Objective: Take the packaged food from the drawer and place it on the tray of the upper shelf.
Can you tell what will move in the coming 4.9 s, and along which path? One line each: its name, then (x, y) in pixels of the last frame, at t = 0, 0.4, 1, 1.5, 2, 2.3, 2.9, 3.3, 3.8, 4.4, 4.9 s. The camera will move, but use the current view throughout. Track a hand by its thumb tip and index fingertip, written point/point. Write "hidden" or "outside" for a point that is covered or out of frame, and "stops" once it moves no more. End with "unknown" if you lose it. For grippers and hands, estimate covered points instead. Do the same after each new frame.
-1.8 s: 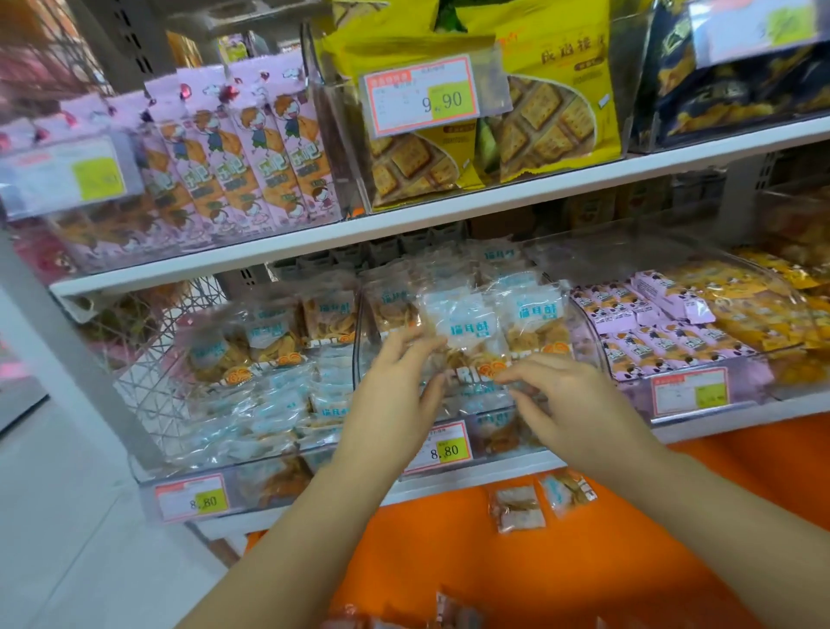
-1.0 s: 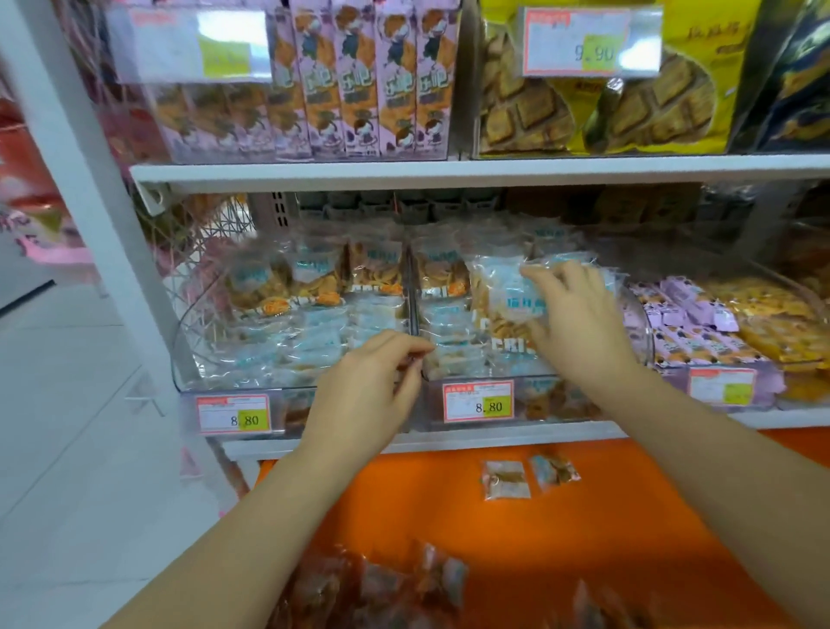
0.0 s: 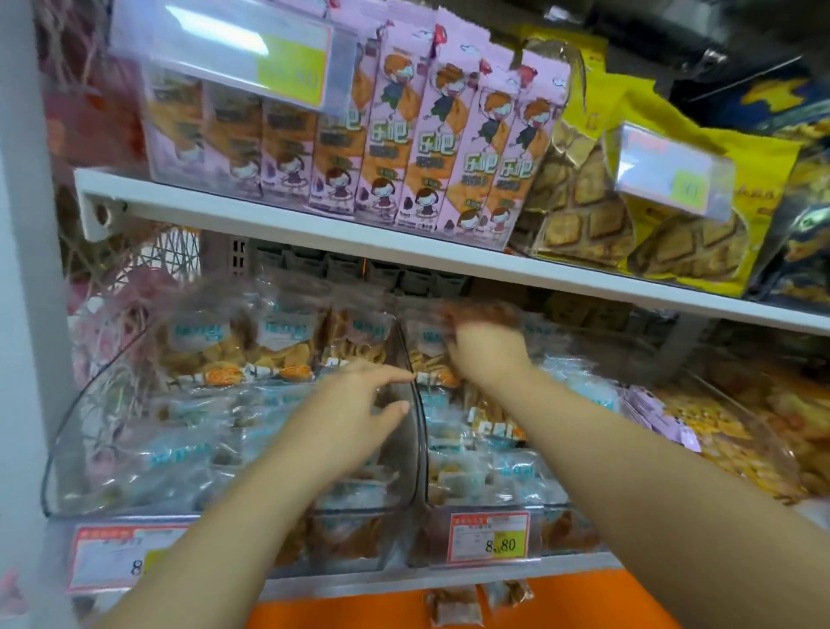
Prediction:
left hand: (409, 397)/(417, 366) (412, 401)/(422, 360) (409, 403)/(421, 367) (522, 434)/(557, 399) (517, 427)/(536, 374) (542, 431)/(560, 377) outside outside outside outside outside
right hand: (451, 329)/(439, 307) (443, 362)/(427, 322) (477, 381)/(464, 348) (595, 459)/(592, 422) (576, 438)/(575, 370) (589, 454)/(598, 404) outside outside outside outside outside

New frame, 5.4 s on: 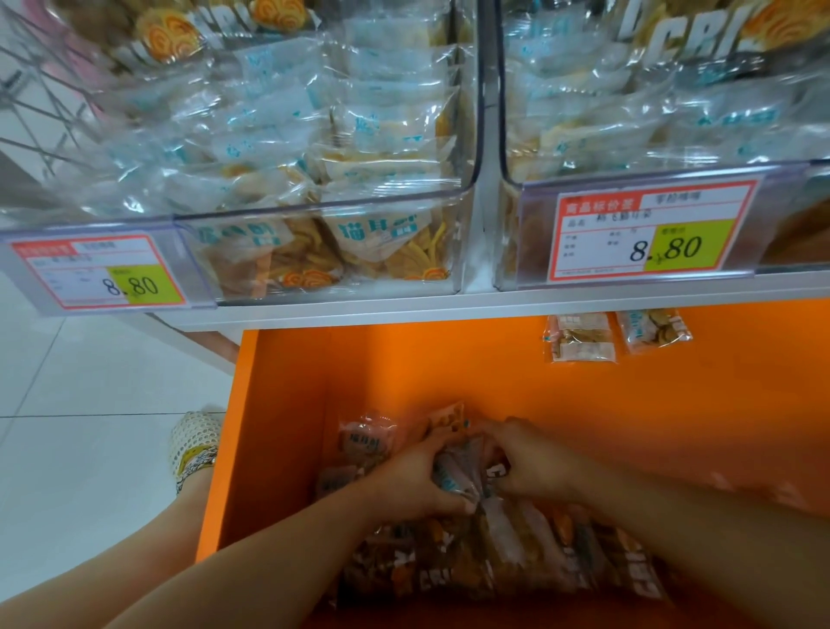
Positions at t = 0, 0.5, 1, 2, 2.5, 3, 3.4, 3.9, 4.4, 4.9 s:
clear snack packet with teal lettering: (490, 464) (529, 464) hidden hidden hidden hidden hidden outside hidden hidden
clear snack packet with teal lettering: (451, 451) (463, 413) (304, 566) outside stops
clear snack packet with teal lettering: hidden (465, 461) outside (133, 209) (121, 88) stops
left hand: (478, 504)/(469, 424) (497, 497)/(487, 403) unknown
right hand: (480, 482)/(457, 435) (526, 458)/(494, 429) unknown

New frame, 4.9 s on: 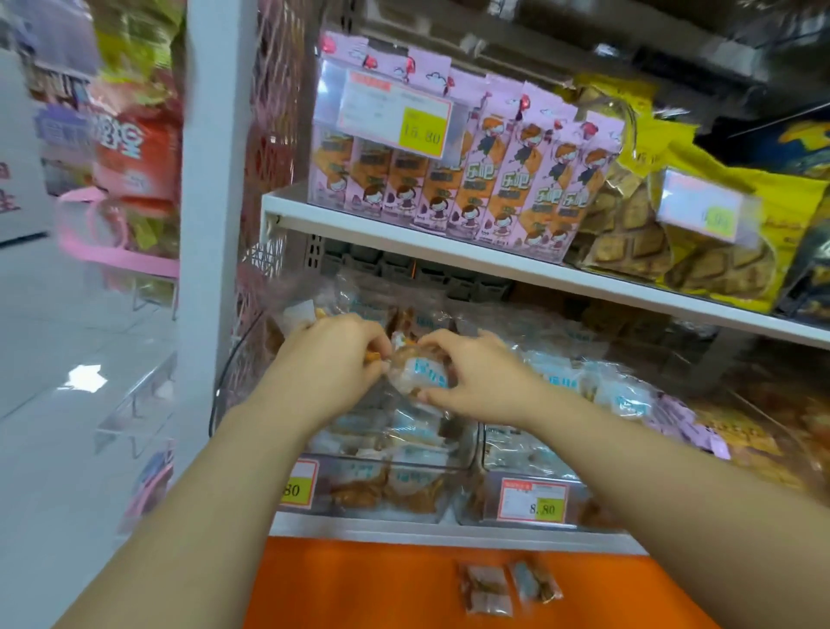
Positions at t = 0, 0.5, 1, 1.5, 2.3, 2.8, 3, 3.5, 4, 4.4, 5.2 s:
clear snack packet with teal lettering: (419, 370) (504, 344) (531, 367) (504, 372) (514, 380) (491, 358) (490, 355) (507, 376) (507, 376) (507, 376) hidden
clear snack packet with teal lettering: (301, 318) (301, 318) (301, 318) (301, 318) (301, 318) (301, 318) (301, 318) (301, 318) (313, 327) (362, 307) (666, 421)
clear snack packet with teal lettering: (322, 391) (322, 391) (322, 391) (322, 391) (322, 391) (322, 391) (322, 391) (321, 390) (319, 389) (324, 372) (545, 394)
left hand: (385, 354)/(394, 350) (494, 368)/(495, 315) (495, 412)/(488, 356) (494, 442)/(487, 373) (502, 440)/(502, 380) (520, 406)/(559, 373) (514, 405)/(559, 380) (399, 413)/(423, 378) (315, 406)/(318, 356) (292, 377)/(328, 351) (545, 405)/(559, 366)
right hand: (412, 386)/(417, 337) (546, 313)/(517, 331) (530, 356)/(532, 326) (483, 373)/(504, 337) (581, 412)/(582, 364) (615, 415)/(604, 363) (626, 426)/(600, 368) (539, 402)/(523, 385) (325, 356)/(314, 355) (389, 342)/(377, 330) (722, 438)/(720, 429)

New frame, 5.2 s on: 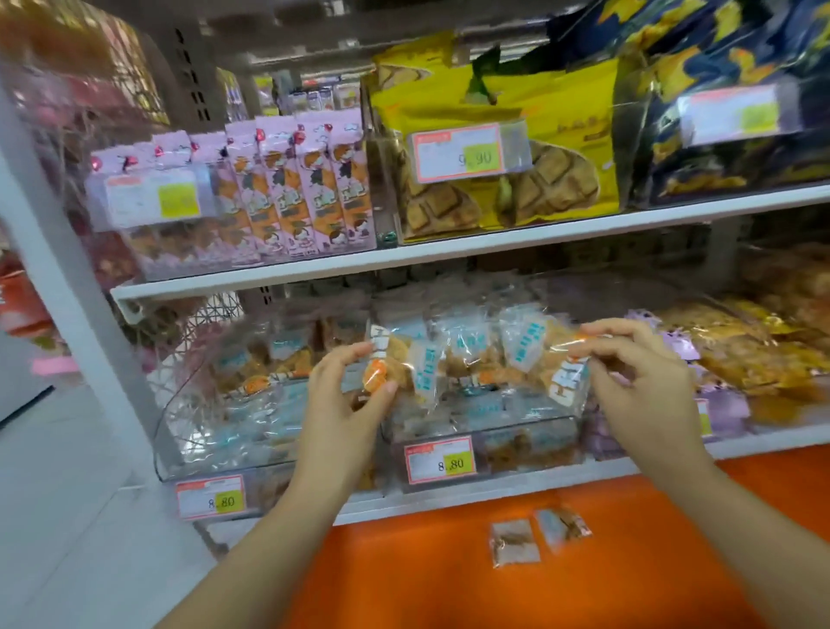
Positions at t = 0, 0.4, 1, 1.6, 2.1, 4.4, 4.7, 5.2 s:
clear snack packet with teal lettering: (545, 353) (575, 327) (495, 360) (507, 343) (472, 346) (476, 378) stops
clear snack packet with teal lettering: (405, 366) (457, 345) (393, 336) (441, 354) (419, 355) (413, 390) stops
clear snack packet with teal lettering: (562, 527) (562, 527) (562, 527) (562, 527) (562, 527) (562, 527) (562, 527) (559, 558)
left hand: (395, 377)/(382, 343) (449, 352)/(433, 345) (396, 341)/(398, 335) (445, 355)/(433, 325) (425, 404)/(420, 338) (468, 615)/(472, 589) (494, 596)/(512, 562) (498, 589)/(515, 548)
right hand: (589, 355)/(569, 350) (606, 343)/(594, 316) (523, 372)/(514, 361) (533, 352)/(524, 337) (483, 382)/(477, 359) (553, 608)/(545, 572) (571, 582)/(561, 521) (560, 566)/(555, 542)

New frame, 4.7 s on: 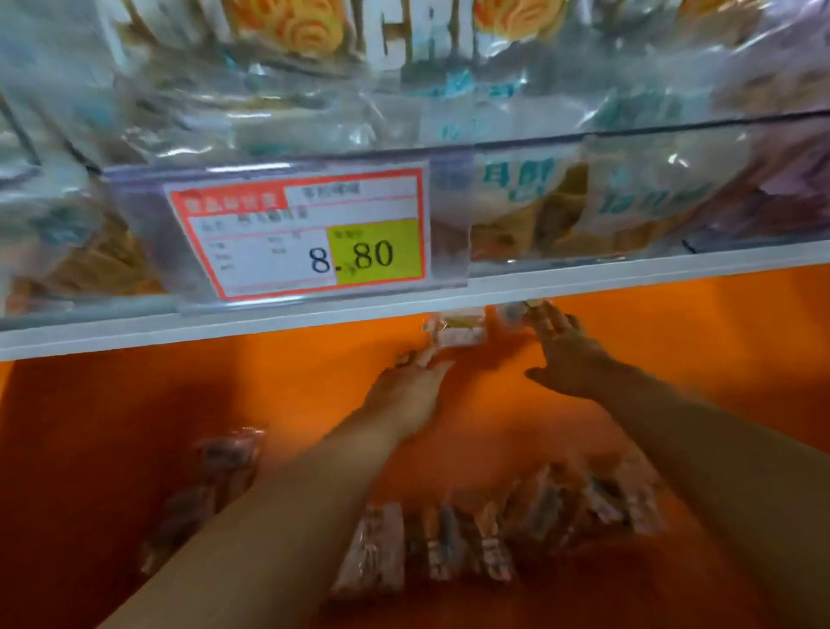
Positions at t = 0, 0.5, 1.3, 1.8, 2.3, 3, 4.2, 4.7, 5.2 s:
clear snack packet with white back: (456, 328) (455, 339) (454, 429) (473, 548) (453, 511) (362, 493) outside outside hidden
clear snack packet with teal lettering: (523, 315) (513, 344) (581, 438) (553, 510) (513, 465) (473, 468) hidden hidden hidden
left hand: (427, 388)/(454, 351) (433, 377)/(461, 334) (453, 427)/(445, 419) (478, 556)/(475, 482) (459, 507)/(451, 447) (368, 490)/(363, 455) unknown
right hand: (521, 371)/(524, 305) (513, 355)/(510, 327) (574, 437)/(569, 417) (575, 517)/(540, 449) (519, 477)/(517, 448) (488, 473)/(499, 445) unknown

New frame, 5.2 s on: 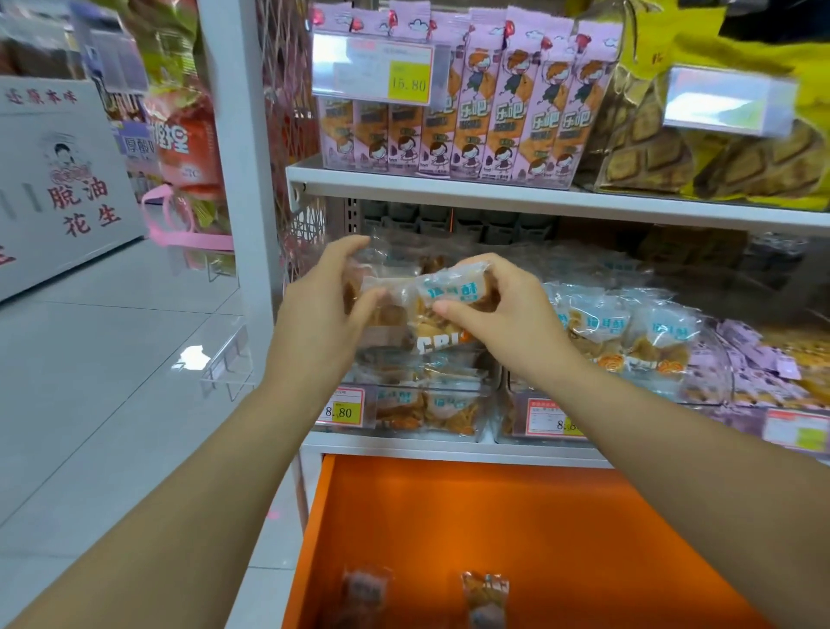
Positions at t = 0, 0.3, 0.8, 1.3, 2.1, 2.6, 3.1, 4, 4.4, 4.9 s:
clear snack packet with white back: (385, 309) (413, 314) (489, 327) (660, 334) (631, 406) (664, 343) (669, 349) (700, 359) (699, 357) (654, 310)
clear snack packet with teal lettering: (447, 309) (459, 348) (542, 330) (697, 336) (661, 410) (706, 351) (692, 356) (795, 348) (780, 360) (680, 337)
left hand: (382, 281)/(366, 227) (438, 300)/(411, 267) (535, 345)/(453, 250) (743, 361)/(690, 268) (665, 458)/(611, 361) (672, 382)/(644, 299) (667, 382)/(658, 305) (699, 375)/(723, 344) (704, 363)/(716, 303) (647, 328)/(659, 276)
right hand: (433, 302)/(443, 276) (438, 343)/(444, 316) (526, 312)/(541, 310) (737, 289)/(711, 290) (693, 374)/(651, 369) (709, 362)/(714, 320) (693, 361)/(705, 304) (805, 348)/(828, 317) (788, 362)/(813, 331) (691, 339)/(693, 300)

